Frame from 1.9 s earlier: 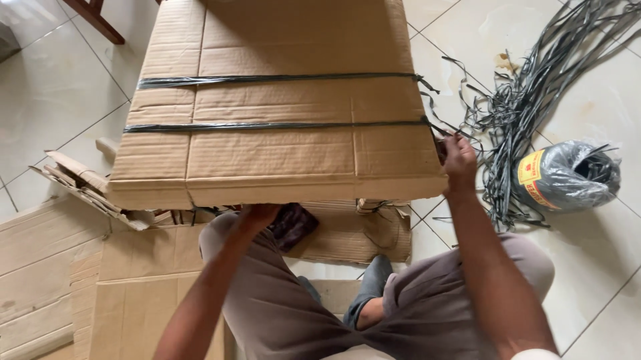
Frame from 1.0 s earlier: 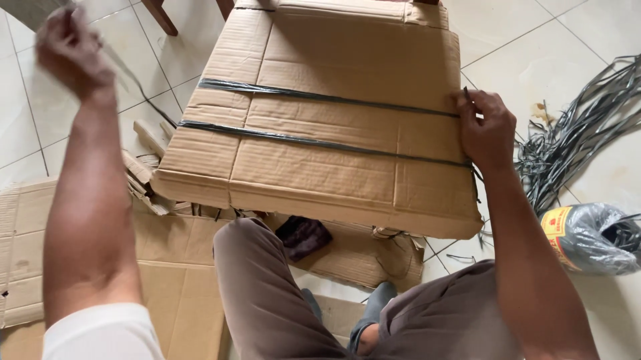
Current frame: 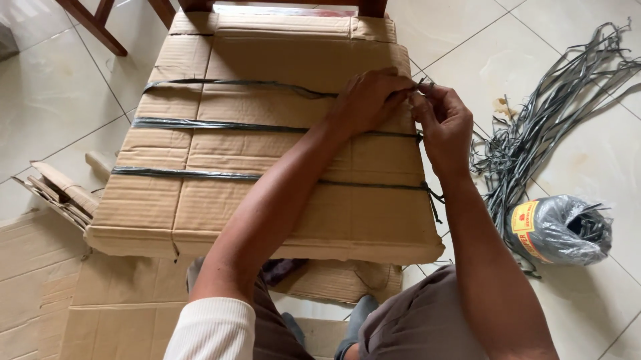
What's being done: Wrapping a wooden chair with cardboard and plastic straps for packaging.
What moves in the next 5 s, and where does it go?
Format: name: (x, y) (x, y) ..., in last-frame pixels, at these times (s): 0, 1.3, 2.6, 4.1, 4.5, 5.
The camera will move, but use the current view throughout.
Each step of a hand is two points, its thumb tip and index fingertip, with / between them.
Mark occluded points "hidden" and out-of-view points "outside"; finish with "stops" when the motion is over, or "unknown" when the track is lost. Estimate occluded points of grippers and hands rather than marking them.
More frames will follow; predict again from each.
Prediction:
dark grey plastic strap: (275, 85) (290, 76) (292, 91) stops
left hand: (408, 93)/(415, 85) (165, 60)/(142, 60) (407, 92)/(406, 90) (417, 79)/(408, 79) (405, 95)/(412, 62) (413, 97)/(426, 85)
right hand: (420, 95)/(420, 89) (467, 83)/(465, 88) (455, 85)/(467, 80) (419, 87)/(427, 87) (415, 95)/(413, 88) (426, 83)/(418, 96)

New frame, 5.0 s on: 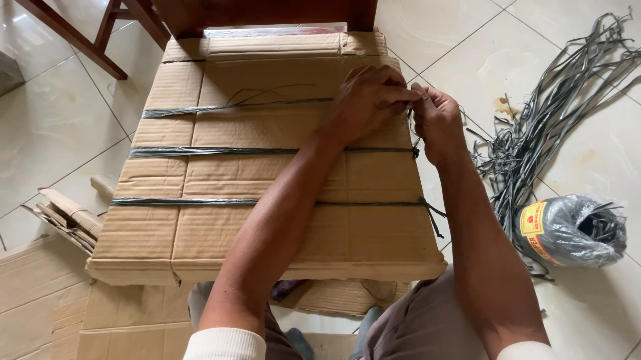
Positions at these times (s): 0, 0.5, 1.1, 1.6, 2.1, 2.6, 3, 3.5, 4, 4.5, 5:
left hand: (406, 103)/(418, 90) (403, 80)/(396, 88) (407, 73)/(404, 81) (401, 107)/(397, 99) (403, 103)/(396, 97) (405, 105)/(395, 104) (404, 106)/(395, 104) (403, 106)/(395, 102) (403, 106)/(395, 103) (403, 106)/(402, 101) (403, 106)/(401, 103)
right hand: (418, 87)/(411, 101) (409, 92)/(409, 96) (393, 106)/(400, 108) (391, 113)/(398, 111) (409, 107)/(404, 124) (457, 102)/(439, 106) (412, 121)/(398, 135) (410, 112)/(407, 111) (411, 112)/(407, 109) (413, 109)/(411, 105) (414, 108)/(412, 104)

